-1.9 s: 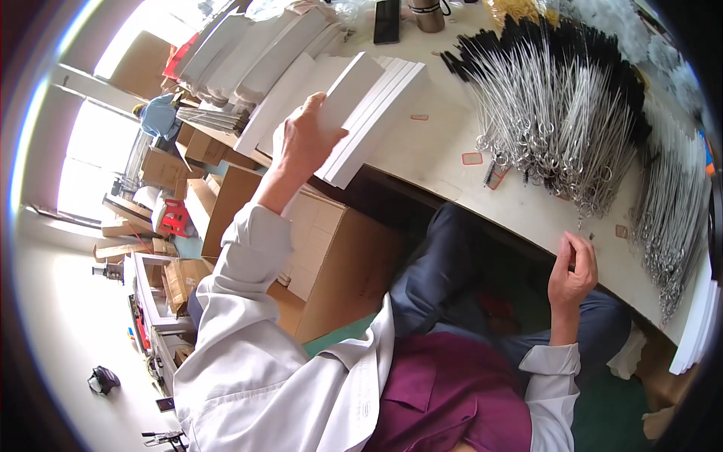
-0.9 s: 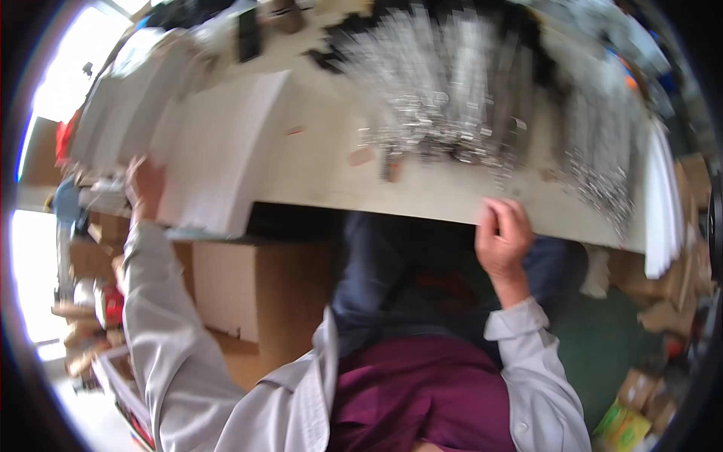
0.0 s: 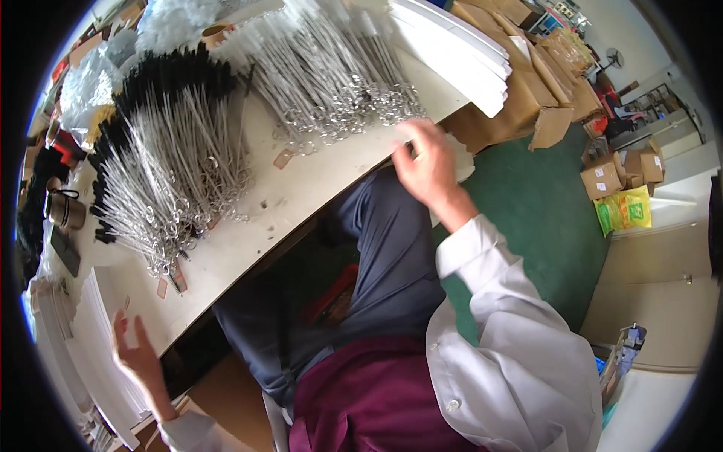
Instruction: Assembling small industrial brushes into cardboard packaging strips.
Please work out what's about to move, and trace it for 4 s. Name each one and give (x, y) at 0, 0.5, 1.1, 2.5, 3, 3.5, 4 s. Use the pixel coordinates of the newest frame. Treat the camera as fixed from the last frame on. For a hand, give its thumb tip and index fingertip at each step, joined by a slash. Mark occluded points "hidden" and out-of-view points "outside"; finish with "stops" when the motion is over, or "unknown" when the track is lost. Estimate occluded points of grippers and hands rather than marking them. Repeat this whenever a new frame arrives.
white folding cardboard sleeve: hidden (449, 61) (448, 64) (253, 270) (241, 295) (239, 309) (241, 306)
left hand: (131, 320)/(116, 309) (162, 291)/(156, 285) (162, 292)/(158, 284) (290, 277)/(273, 229) (278, 280)/(259, 244) (281, 287)/(263, 249) (284, 292)/(268, 254)
right hand: (400, 143)/(405, 128) (478, 104)/(483, 82) (484, 109)/(489, 85) (336, 260)/(306, 236) (314, 257)/(308, 223) (303, 254)/(304, 244) (305, 250)/(303, 257)

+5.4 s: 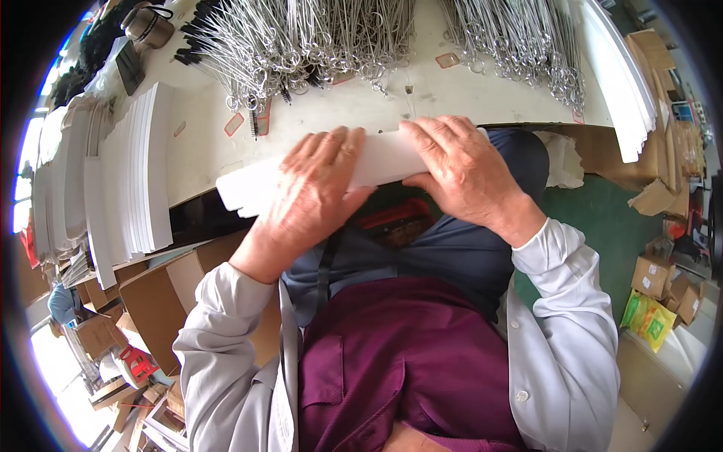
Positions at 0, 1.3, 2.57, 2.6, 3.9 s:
white folding cardboard sleeve: (352, 165) (355, 128) (354, 157) (351, 165) (371, 192)
left hand: (359, 184)/(356, 128) (352, 158)/(334, 106) (327, 181)/(322, 138) (329, 187)/(322, 144) (382, 213)/(363, 170)
right hand: (414, 173)/(411, 123) (384, 141)/(374, 100) (452, 137)/(435, 109) (447, 142)/(429, 116) (380, 198)/(381, 201)

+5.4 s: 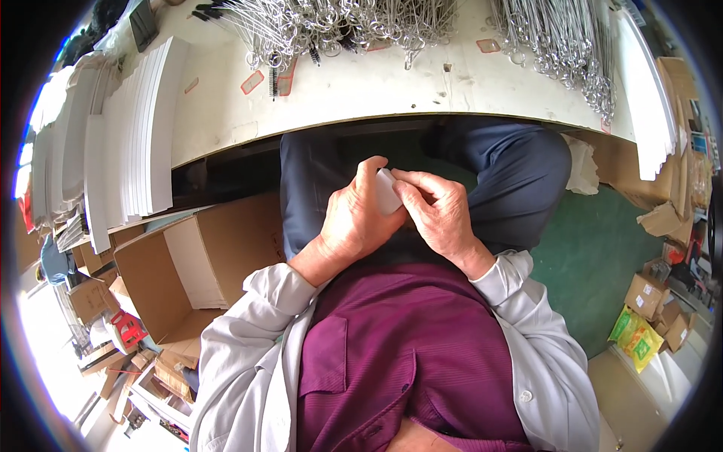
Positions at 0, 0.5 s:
left hand: (404, 204)/(381, 160) (408, 204)/(389, 173)

